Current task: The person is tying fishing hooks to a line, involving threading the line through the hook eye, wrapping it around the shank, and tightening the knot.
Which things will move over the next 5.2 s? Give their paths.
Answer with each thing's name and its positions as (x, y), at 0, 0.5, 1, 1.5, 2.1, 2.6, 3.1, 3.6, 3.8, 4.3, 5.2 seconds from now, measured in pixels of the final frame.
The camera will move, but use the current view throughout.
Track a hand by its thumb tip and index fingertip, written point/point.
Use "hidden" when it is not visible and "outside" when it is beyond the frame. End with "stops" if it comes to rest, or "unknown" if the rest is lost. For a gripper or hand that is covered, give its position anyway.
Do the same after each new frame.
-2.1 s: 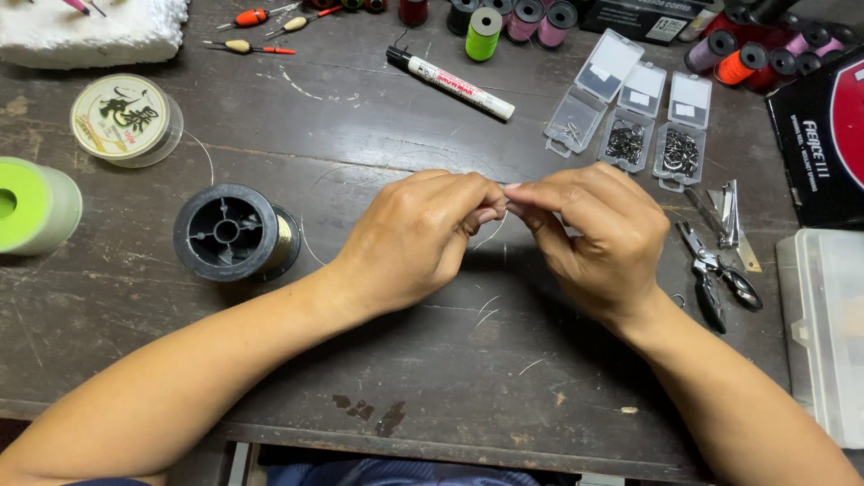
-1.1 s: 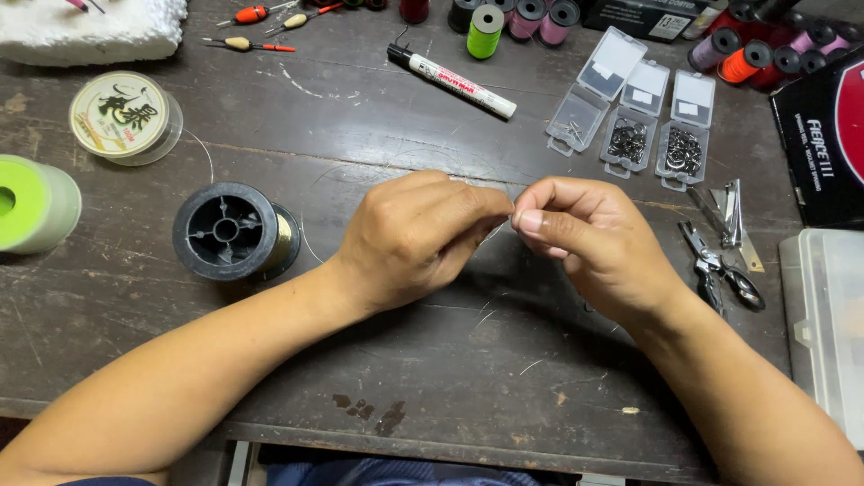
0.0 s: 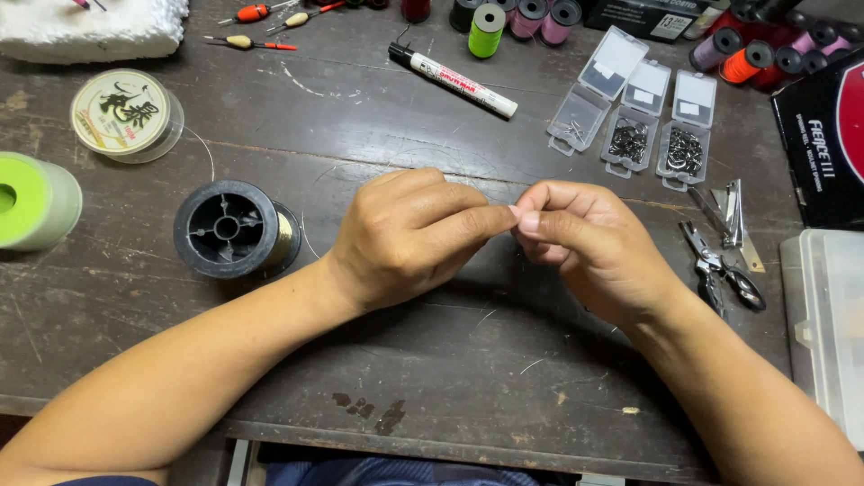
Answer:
thin clear fishing line: (514, 221) (509, 215) (504, 225) (503, 224) (503, 226) (503, 227) (501, 225) (502, 238) (506, 245) (503, 228) (503, 218)
left hand: (497, 218)/(508, 214) (511, 222)/(511, 193) (514, 228)/(492, 221) (506, 211)/(501, 207) (490, 205)/(503, 212) (506, 215)/(503, 198) (504, 207)/(498, 212) (505, 219)/(499, 221) (509, 229)/(502, 233) (502, 212)/(494, 216) (500, 204)/(493, 178)
right hand: (522, 222)/(523, 228) (528, 205)/(529, 214) (517, 212)/(517, 220) (517, 213)/(517, 221) (519, 221)/(519, 231) (518, 204)/(520, 212) (511, 208)/(513, 213) (523, 207)/(525, 213) (521, 201)/(525, 200) (509, 209)/(509, 205) (525, 205)/(520, 208)

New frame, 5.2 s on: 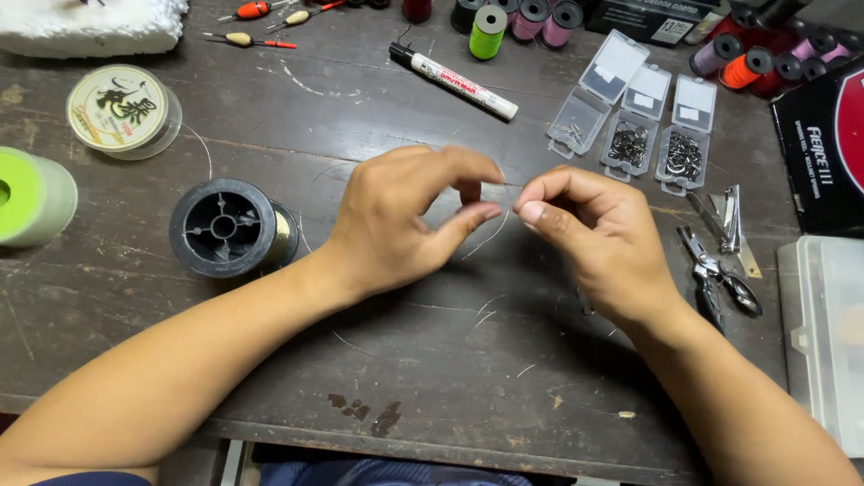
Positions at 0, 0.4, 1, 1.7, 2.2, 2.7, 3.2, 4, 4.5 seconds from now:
thin clear fishing line: (505, 219) (505, 219) (500, 235) (506, 220) (511, 243) (533, 222) (525, 236) (525, 247) (521, 253)
left hand: (502, 205)/(496, 178) (513, 220)/(505, 204) (515, 219)/(506, 214) (510, 209)/(502, 212) (509, 232)/(505, 238) (521, 257)/(512, 257) (514, 257)/(505, 261) (511, 254)/(505, 258) (512, 253)/(505, 253)
right hand: (527, 206)/(522, 210) (523, 212)/(519, 223) (517, 211)/(519, 215) (510, 228)/(488, 209) (494, 255)/(499, 273) (549, 194)/(550, 185) (639, 150)/(632, 157) (553, 232)/(550, 229) (545, 248)/(569, 220)

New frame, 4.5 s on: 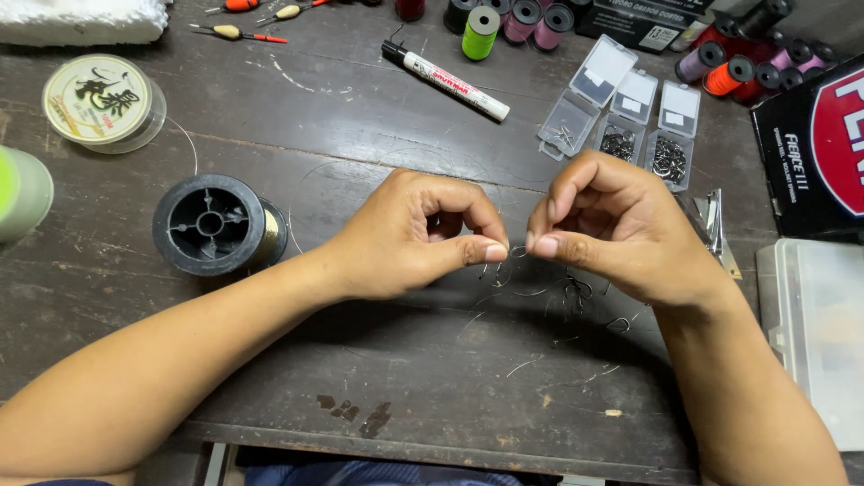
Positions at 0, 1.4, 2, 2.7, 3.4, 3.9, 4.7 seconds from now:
thin clear fishing line: (516, 252) (508, 253) (498, 243) (502, 233) (503, 218) (502, 219) (505, 227)
left hand: (507, 253)/(500, 252) (507, 244)/(499, 242) (492, 227)/(492, 228) (497, 232)/(488, 235) (498, 230)/(489, 238) (497, 233)/(490, 239) (499, 237)/(492, 243)
right hand: (540, 248)/(563, 220) (523, 244)/(557, 234) (481, 267)/(488, 202) (522, 222)/(517, 216) (629, 174)/(595, 197) (632, 161)/(603, 182) (615, 155)/(595, 176)

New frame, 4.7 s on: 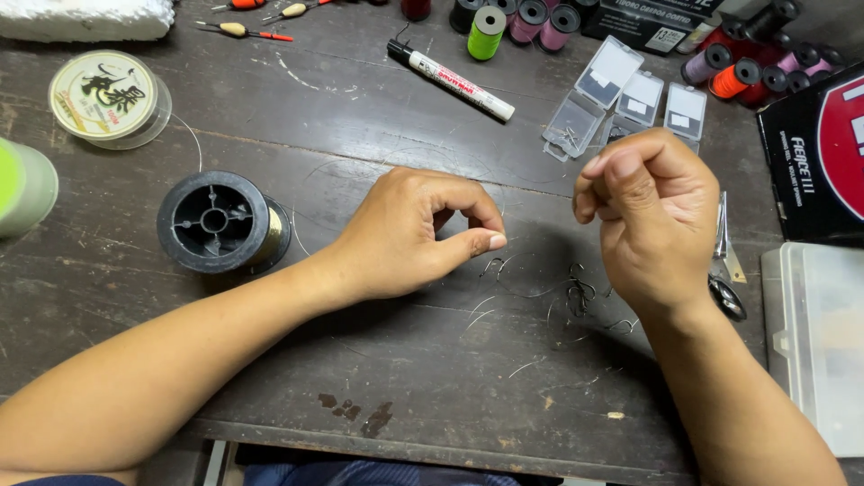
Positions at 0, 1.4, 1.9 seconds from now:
thin clear fishing line: (509, 227) (509, 227) (510, 248)
right hand: (621, 156)/(600, 177) (762, 207)/(702, 218) (737, 177)/(701, 184)

